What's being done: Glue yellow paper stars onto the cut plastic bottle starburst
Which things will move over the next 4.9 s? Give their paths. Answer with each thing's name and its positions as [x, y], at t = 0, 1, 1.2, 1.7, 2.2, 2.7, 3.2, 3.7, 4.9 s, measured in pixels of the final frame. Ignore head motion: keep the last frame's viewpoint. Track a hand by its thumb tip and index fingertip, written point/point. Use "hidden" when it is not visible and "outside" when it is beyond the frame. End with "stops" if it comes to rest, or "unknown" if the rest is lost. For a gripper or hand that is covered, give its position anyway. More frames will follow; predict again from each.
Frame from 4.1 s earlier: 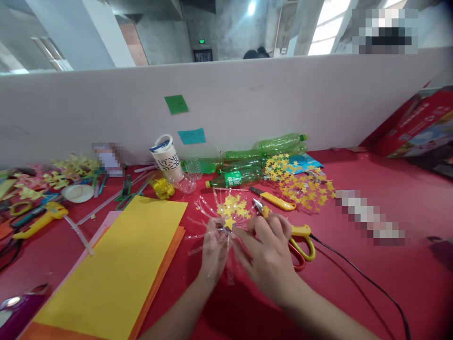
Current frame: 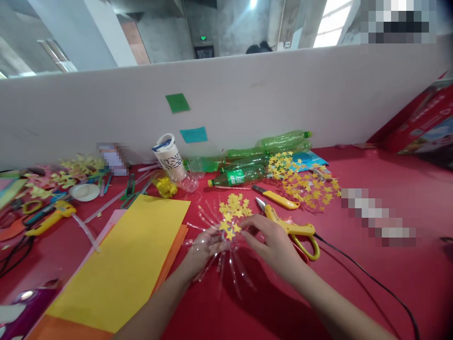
yellow hot glue gun: [289, 228] [289, 228] [289, 228] [289, 228] [289, 228] [289, 228] [277, 225] [286, 233] [276, 249]
yellow paper star: hidden hidden hidden hidden [244, 179] [222, 234] [214, 229] [219, 224] [224, 224]
right hand: [246, 232]/[240, 230] [256, 198]/[255, 200] [244, 202]/[245, 203] [233, 205]/[233, 199] [243, 179]/[244, 182] [228, 237]/[226, 241] [298, 233]/[283, 226] [278, 245]/[277, 238] [267, 262]/[264, 260]

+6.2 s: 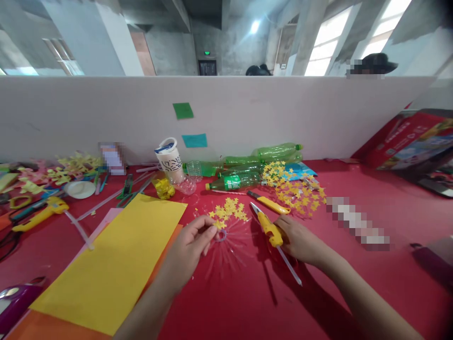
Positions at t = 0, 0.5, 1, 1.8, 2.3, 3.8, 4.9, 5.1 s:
clear plastic bottle starburst: [221, 235] [221, 235] [221, 235] [221, 233] [223, 233] [226, 236] [232, 232] [231, 231]
yellow paper star: [217, 225] [232, 242] [227, 241] [221, 240] [223, 240] [225, 243] [232, 236] [232, 234]
left hand: [218, 225]/[217, 236] [230, 243]/[230, 251] [205, 238]/[206, 239] [217, 242]/[221, 240] [219, 244]/[223, 244] [222, 246]/[226, 248] [226, 242]/[227, 239] [225, 243]/[226, 233]
right hand: [288, 240]/[277, 235] [240, 249]/[234, 249] [247, 237]/[244, 240] [227, 241]/[226, 244] [227, 241]/[229, 243] [226, 240]/[229, 245] [249, 229]/[247, 235] [255, 224]/[250, 226]

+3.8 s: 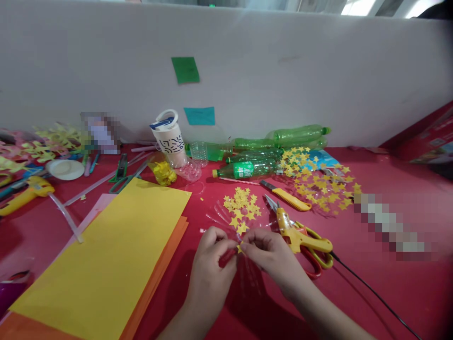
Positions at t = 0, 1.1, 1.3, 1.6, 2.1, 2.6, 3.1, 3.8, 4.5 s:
clear plastic bottle starburst: [239, 238] [247, 234] [248, 235] [251, 236] [253, 235] [252, 236] [252, 236] [246, 228] [241, 228]
yellow paper star: [239, 248] [249, 241] [251, 241] [251, 243] [247, 240] [243, 236] [243, 236] [238, 234] [239, 222]
left hand: [235, 250]/[240, 252] [240, 247]/[242, 242] [241, 251]/[242, 238] [258, 255]/[256, 233] [258, 251]/[256, 230] [225, 237]/[228, 226] [201, 237]/[196, 231] [230, 232]/[228, 217] [231, 228]/[230, 219]
right hand: [241, 245]/[246, 252] [273, 235]/[269, 242] [283, 230]/[275, 232] [266, 223]/[253, 222] [278, 239]/[272, 239] [293, 240]/[283, 241] [282, 227]/[277, 218] [281, 227]/[275, 227] [277, 231]/[271, 231]

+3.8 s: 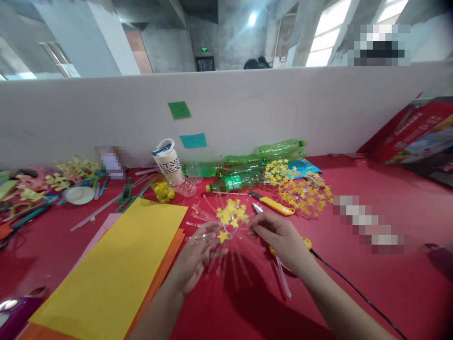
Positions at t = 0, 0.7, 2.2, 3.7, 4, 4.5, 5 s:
yellow paper star: [223, 236] [223, 226] hidden hidden hidden [214, 227] [211, 228]
left hand: [217, 236]/[217, 224] [219, 233]/[218, 226] [226, 235]/[227, 230] [225, 236]/[226, 231] [225, 235]/[225, 232] [224, 235]/[226, 228] [220, 238]/[221, 230]
right hand: [256, 227]/[252, 227] [251, 229]/[246, 230] [243, 233]/[235, 229] [242, 237]/[236, 240] [242, 240]/[237, 238] [253, 234]/[246, 232] [240, 235]/[236, 226]

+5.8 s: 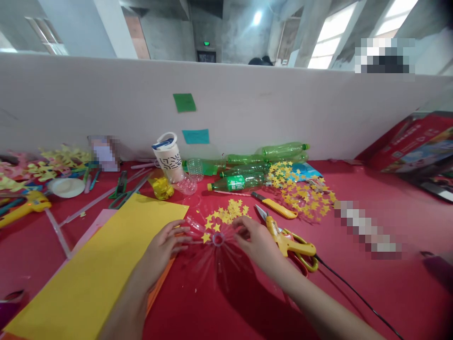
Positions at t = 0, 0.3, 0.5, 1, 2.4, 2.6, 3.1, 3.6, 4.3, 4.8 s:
yellow paper star: hidden hidden hidden hidden [235, 231] hidden hidden hidden [237, 250] [240, 252]
left hand: [185, 231]/[186, 223] [179, 227]/[180, 220] [184, 226]/[185, 223] [179, 233]/[182, 249] [230, 237]/[233, 233] [221, 237]/[224, 242] [201, 234]/[202, 236] [227, 245]/[228, 246] [240, 255]/[241, 262] [238, 254]/[238, 266]
right hand: [240, 237]/[232, 230] [250, 221]/[244, 214] [258, 201]/[253, 202] [241, 213]/[239, 209] [238, 242]/[222, 211] [246, 233]/[231, 215] [248, 243]/[243, 245] [248, 253]/[242, 249] [248, 271]/[237, 260] [273, 246]/[263, 239]

